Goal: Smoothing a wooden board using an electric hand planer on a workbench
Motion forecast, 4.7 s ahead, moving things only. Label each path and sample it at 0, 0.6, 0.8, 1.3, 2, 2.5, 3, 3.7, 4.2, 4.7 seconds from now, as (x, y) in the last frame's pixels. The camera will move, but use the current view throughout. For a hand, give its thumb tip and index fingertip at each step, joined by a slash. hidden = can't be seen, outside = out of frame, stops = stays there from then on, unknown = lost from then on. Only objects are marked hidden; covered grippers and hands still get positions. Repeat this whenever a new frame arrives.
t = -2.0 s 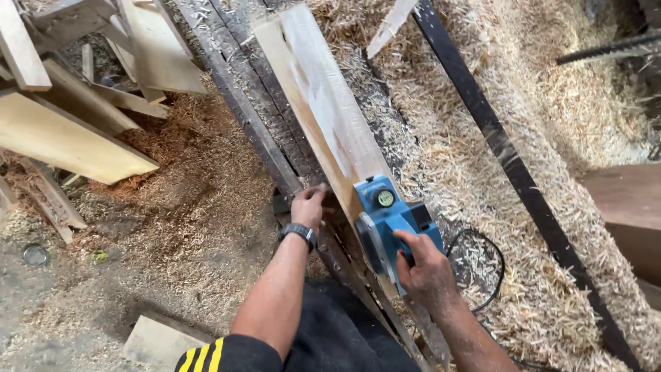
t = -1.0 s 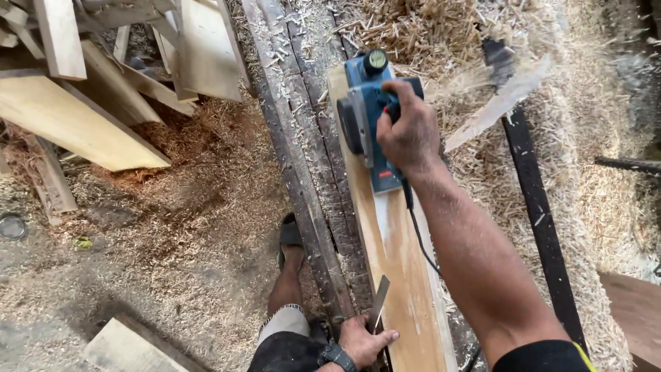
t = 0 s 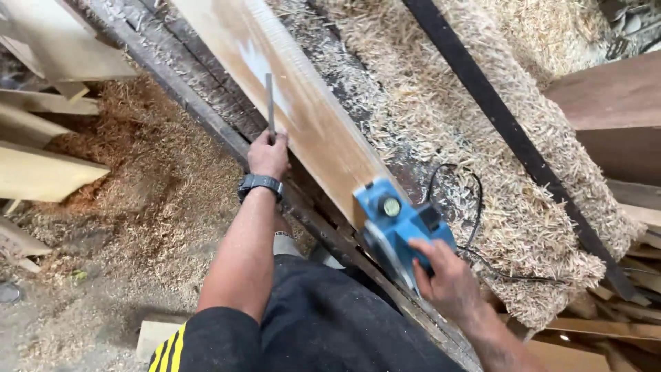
blue electric hand planer: (403, 236) (407, 206) (379, 167) outside (308, 126) (407, 265) (339, 196) (194, 44) outside (399, 227)
metal try square: (271, 109) (268, 120) (269, 120) (272, 125) (273, 113) (274, 104) (238, 143) (348, 250) (342, 246) hidden
left hand: (284, 131)/(283, 140) (286, 133)/(281, 146) (286, 135)/(283, 148) (290, 146)/(286, 147) (248, 134)/(261, 144) (295, 127)/(277, 132) (250, 144)/(257, 154) (333, 263)/(335, 250) (325, 257)/(333, 245) (261, 165)/(267, 168)
right hand: (417, 259)/(411, 239) (419, 235)/(414, 217) (391, 188)/(382, 170) outside (324, 131)/(311, 108) (418, 296)/(413, 279) (354, 218)/(339, 203) (207, 42)/(181, 14) outside (412, 249)/(408, 231)

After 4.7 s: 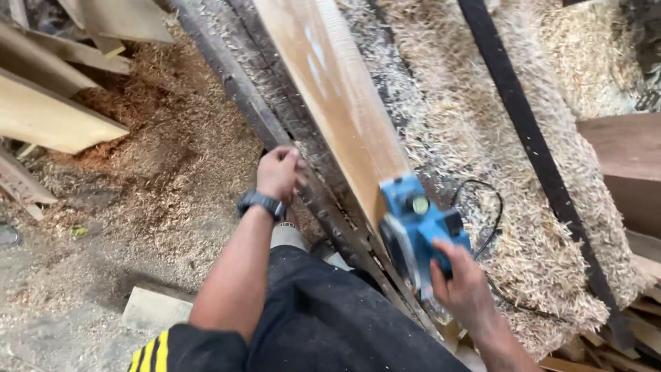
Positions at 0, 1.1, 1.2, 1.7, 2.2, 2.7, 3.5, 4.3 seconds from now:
blue electric hand planer: (423, 236) (388, 156) (379, 137) (333, 55) outside outside (450, 241) (368, 67)
metal try square: hidden hidden hidden (306, 131) (327, 128) (327, 127) (303, 102) (308, 111)
left hand: (293, 150)/(298, 154) (315, 135)/(319, 137) (315, 136)/(318, 138) (331, 150)/(322, 146) (338, 148)/(328, 156) (337, 144)/(328, 158) (320, 119)/(314, 118) (324, 130)/(314, 123)
right hand: (433, 260)/(432, 241) (397, 176)/(391, 154) (388, 156)/(382, 131) (343, 64)/(333, 32) outside outside (462, 271)/(462, 251) (379, 82)/(372, 54)

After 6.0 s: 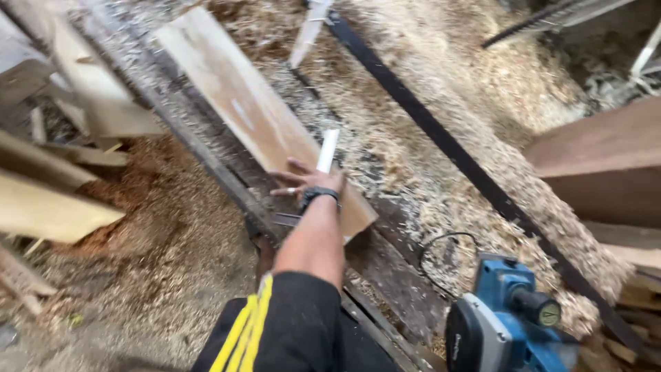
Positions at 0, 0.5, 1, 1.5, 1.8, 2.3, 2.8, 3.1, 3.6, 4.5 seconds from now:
blue electric hand planer: hidden hidden (426, 299) (360, 312) (327, 275) (177, 111) outside (83, 7) (294, 260) (277, 226)
long pale wooden board: (263, 122) (264, 130) (235, 147) (248, 155) (257, 146) stops
metal try square: (326, 155) (304, 146) (249, 170) (243, 182) (249, 189) (250, 194) (252, 201) (231, 197) (173, 184) (183, 156)
left hand: (343, 169)/(292, 162) (331, 169)/(274, 162) (276, 198)/(268, 186) (271, 200)/(258, 190) (245, 191)/(258, 184) (227, 207)/(233, 202) (238, 211)/(264, 178) (224, 207)/(230, 192) (178, 203)/(184, 195) (188, 170)/(194, 156)

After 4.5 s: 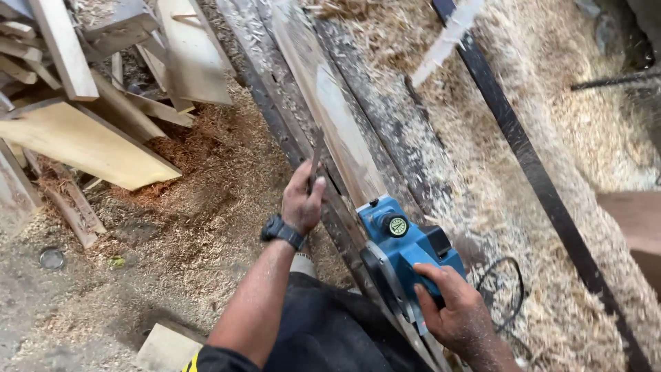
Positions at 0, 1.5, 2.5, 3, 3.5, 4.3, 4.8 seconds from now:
blue electric hand planer: (410, 260) (356, 143) (439, 319) (387, 199) (323, 70) (303, 32) (448, 331)
metal try square: (315, 160) (291, 222) (371, 184) (356, 279) (381, 275) (361, 261) (356, 184)
left hand: (321, 177)/(321, 161) (295, 229)/(294, 239) (363, 199)/(369, 175) (334, 280)/(336, 271) (367, 280)/(395, 266) (328, 277)/(353, 257) (351, 201)/(352, 173)
right hand: (418, 288)/(415, 265) (366, 135)/(364, 102) (455, 355)/(455, 328) (398, 218)/(400, 192) (335, 77)/(333, 40) (313, 29)/outside (464, 369)/(470, 333)

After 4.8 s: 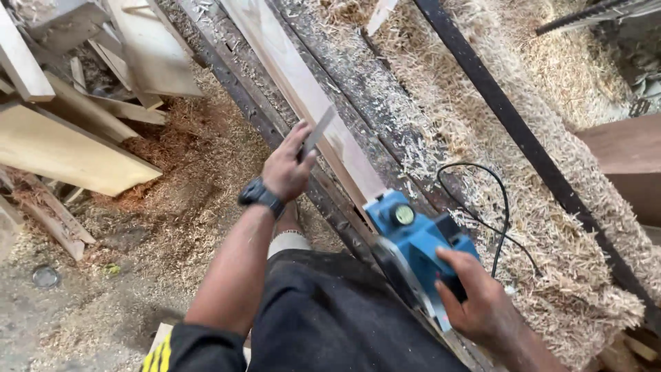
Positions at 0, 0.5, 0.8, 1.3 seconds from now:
blue electric hand planer: (419, 254) (412, 238) (364, 168) (270, 33)
metal try square: (316, 132) (323, 128) (278, 140) (301, 193)
left hand: (313, 149)/(311, 123) (324, 136)/(326, 122) (289, 142)/(301, 144) (343, 222)/(365, 206)
right hand: (439, 286)/(439, 250) (427, 270)/(425, 243) (379, 193)/(377, 167) (285, 47)/(276, 14)

